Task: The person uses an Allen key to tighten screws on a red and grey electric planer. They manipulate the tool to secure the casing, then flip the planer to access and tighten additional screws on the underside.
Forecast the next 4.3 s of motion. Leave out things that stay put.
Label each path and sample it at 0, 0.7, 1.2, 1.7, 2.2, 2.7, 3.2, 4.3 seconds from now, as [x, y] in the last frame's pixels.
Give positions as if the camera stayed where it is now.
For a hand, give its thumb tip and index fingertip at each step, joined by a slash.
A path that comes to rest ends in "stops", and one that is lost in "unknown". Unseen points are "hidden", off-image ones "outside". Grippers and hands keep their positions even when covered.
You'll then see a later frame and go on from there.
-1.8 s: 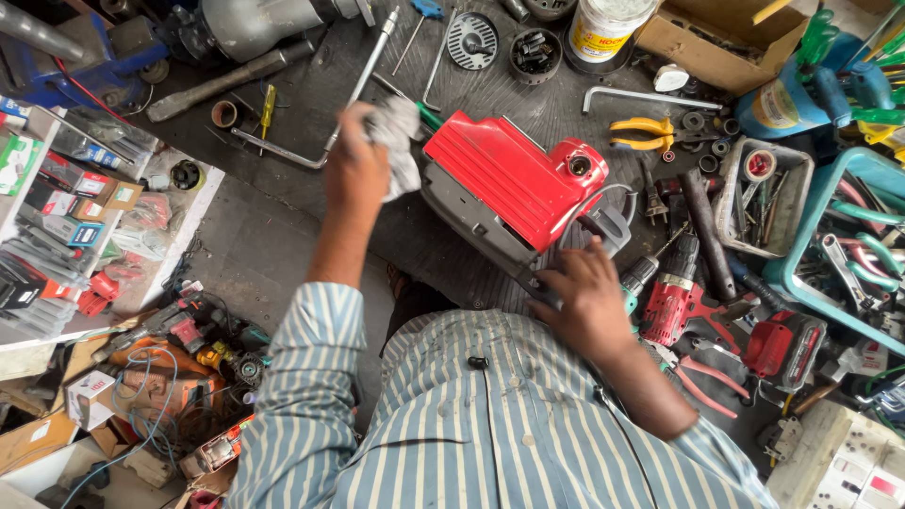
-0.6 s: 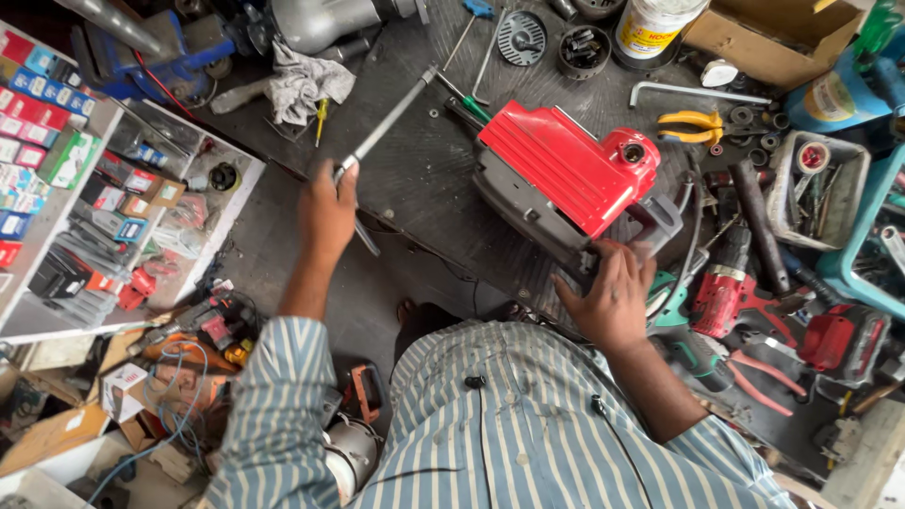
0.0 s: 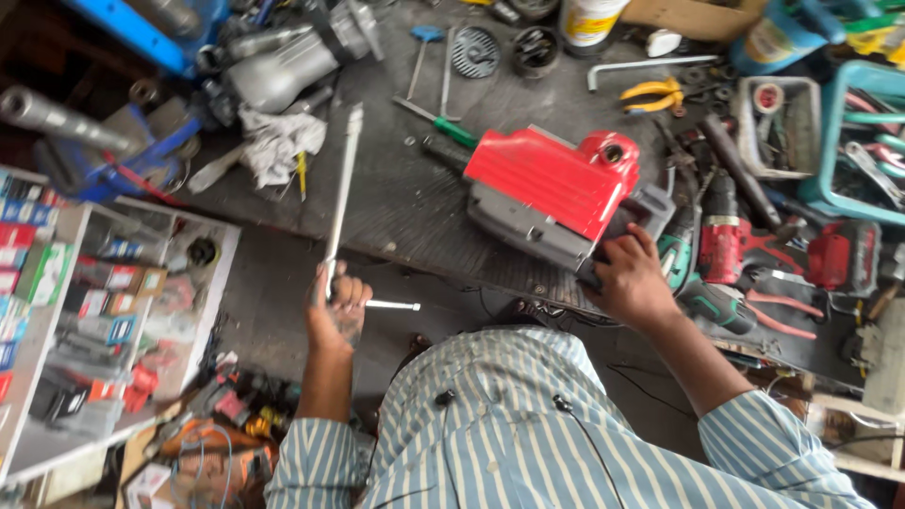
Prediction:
large L-shaped socket wrench: [337, 226] [380, 172] [384, 162] stops
left hand: [316, 266]/[340, 270] [384, 201]/[369, 188] [459, 261]/[451, 243] [520, 253]/[510, 220] [537, 251]/[528, 209] [536, 250]/[525, 208] [535, 251]/[527, 207] [580, 306]/[613, 277]
right hand: [587, 289]/[602, 275] [729, 279]/[742, 248] [764, 277]/[746, 215] [731, 258]/[746, 236] [653, 182]/[666, 160] [642, 171]/[639, 146] [626, 255]/[622, 229] [625, 469]/[631, 464]

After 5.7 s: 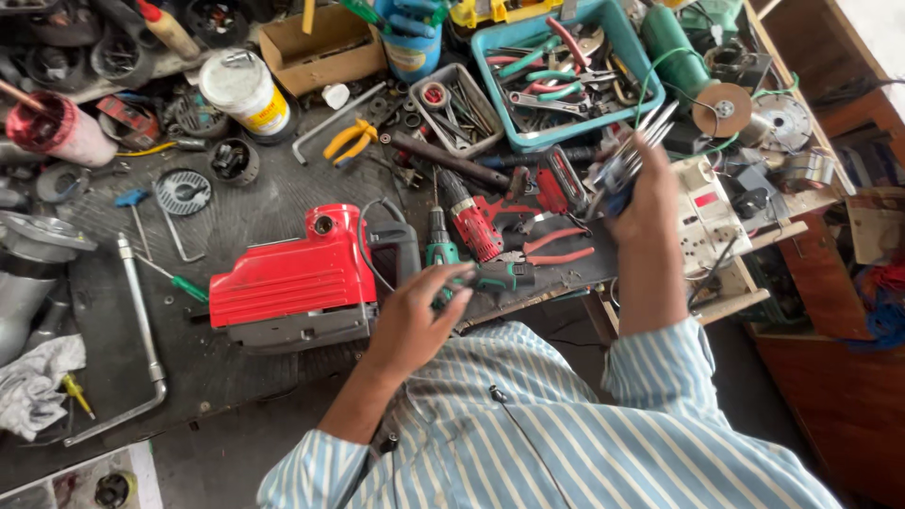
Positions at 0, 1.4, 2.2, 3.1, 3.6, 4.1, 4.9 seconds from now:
long silver Allen key: hidden [326, 380] [285, 382] [301, 370] [300, 362] [302, 353] [281, 354]
left hand: [467, 292]/[466, 264] [352, 375]/[335, 387] [238, 360]/[240, 358] [249, 349]/[260, 349] [249, 348]/[261, 356] [254, 347]/[265, 352] [257, 348]/[238, 352]
right hand: [640, 133]/[625, 135] [365, 306]/[343, 278] [336, 403]/[309, 361] [335, 383]/[349, 385] [323, 371]/[343, 375] [324, 363]/[330, 349] [313, 360]/[305, 345]

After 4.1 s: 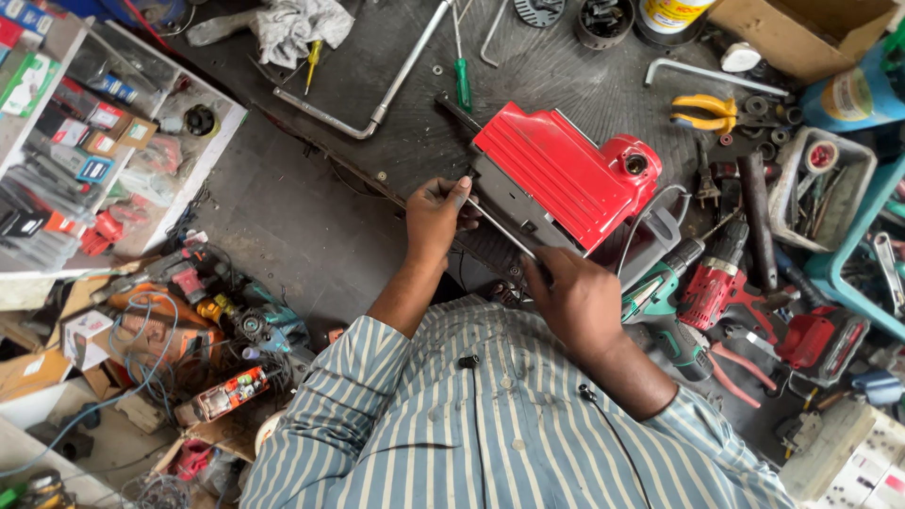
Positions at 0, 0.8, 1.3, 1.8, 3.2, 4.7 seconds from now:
long silver Allen key: [502, 230] [496, 217] [498, 218] [496, 216] [466, 231] [488, 218]
left hand: [466, 181]/[466, 192] [480, 190]/[463, 176] [566, 290]/[530, 272] [516, 277]/[493, 267] [514, 262]/[503, 255] [498, 238]/[487, 228]
right hand: [526, 265]/[536, 258] [518, 253]/[526, 236] [554, 276]/[598, 252] [557, 293]/[583, 276] [561, 287]/[591, 272] [559, 286]/[592, 276]

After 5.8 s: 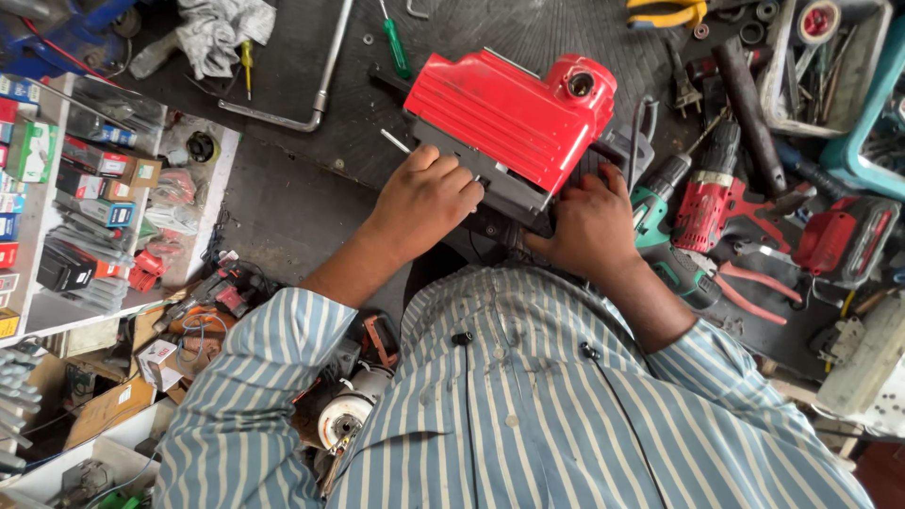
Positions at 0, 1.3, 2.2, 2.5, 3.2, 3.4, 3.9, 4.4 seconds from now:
red and grey electric planer: [512, 134] [506, 132] [504, 152] [501, 172] [495, 164] [499, 174] stops
long silver Allen key: [428, 163] [432, 182] [430, 203] [425, 225] [493, 233] [504, 246] [470, 279] [420, 211]
left hand: [467, 197]/[459, 203] [471, 202]/[438, 187] [444, 209]/[426, 198] [415, 224]/[402, 213] [499, 240]/[515, 237] [537, 260]/[556, 271] [460, 258]/[502, 286] [382, 182]/[374, 177]
right hand: [527, 241]/[565, 219] [533, 237]/[567, 225] [537, 255]/[565, 240] [537, 273]/[561, 253] [541, 234]/[558, 225] [551, 231]/[559, 231] [553, 249]/[557, 239] [551, 248]/[557, 242]

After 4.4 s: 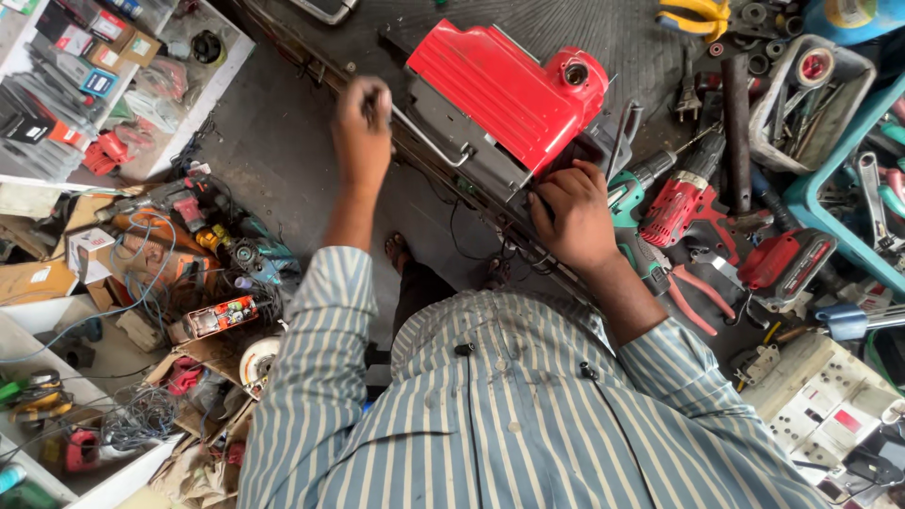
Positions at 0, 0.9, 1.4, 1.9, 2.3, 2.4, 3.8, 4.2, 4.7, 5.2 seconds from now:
long silver Allen key: [417, 133] [410, 128] [453, 179] [453, 172] [473, 201] [496, 212] [527, 231] stops
left hand: [389, 89]/[383, 83] [422, 118]/[414, 89] [464, 179]/[458, 180] [464, 174]/[457, 180] [486, 200]/[474, 206] [494, 207]/[485, 214] [507, 201]/[511, 217] [509, 200]/[509, 216] [565, 275]/[585, 250] [571, 270]/[559, 273]
right hand: [531, 197]/[538, 193] [536, 196]/[541, 192] [538, 196]/[543, 194] [537, 195]/[542, 193] [526, 256]/[526, 248] [527, 275]/[527, 259] [546, 254]/[543, 253] [552, 252]/[549, 256] [571, 266]/[572, 253] [617, 204]/[611, 191]

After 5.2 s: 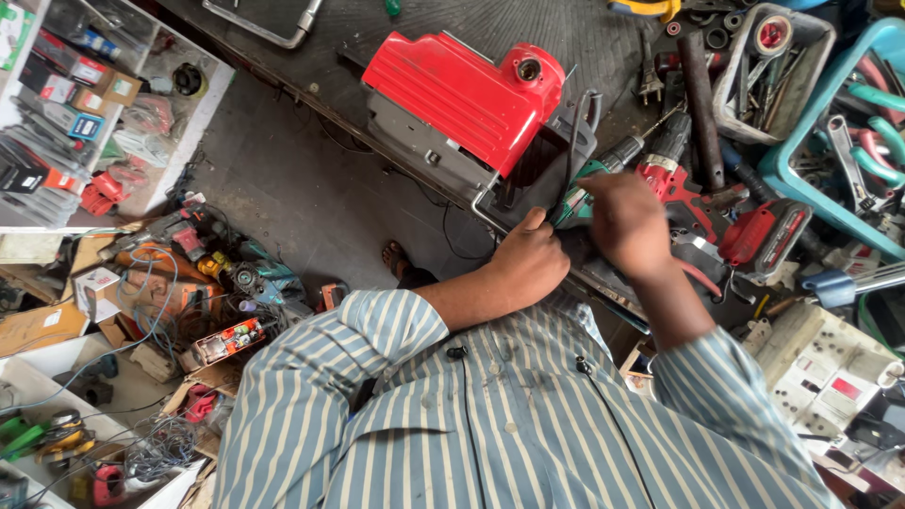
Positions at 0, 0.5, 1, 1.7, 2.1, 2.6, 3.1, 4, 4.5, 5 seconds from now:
red and grey electric planer: [467, 116] [466, 110] [465, 115] [466, 117] [468, 115] [466, 116] [456, 110] [434, 117] stops
long silver Allen key: [506, 233] [503, 231] [503, 234] [431, 187] [414, 174] [440, 190] [421, 185] [439, 233] [406, 233] [392, 177]
left hand: [552, 264]/[541, 269] [576, 288]/[559, 273] [569, 270]/[556, 271] [420, 156]/[427, 144] [367, 122]/[328, 93] [410, 162]/[399, 148] [416, 179]/[403, 160] [457, 264]/[441, 249] [429, 247]/[427, 240] [355, 125]/[348, 116]
right hand: [584, 196]/[578, 184] [530, 193]/[524, 179] [530, 198]/[521, 182] [528, 197]/[519, 184] [525, 201]/[517, 183] [520, 237]/[515, 183] [491, 252]/[485, 193] [467, 226]/[452, 214] [466, 229]/[449, 207] [476, 246]/[455, 210]

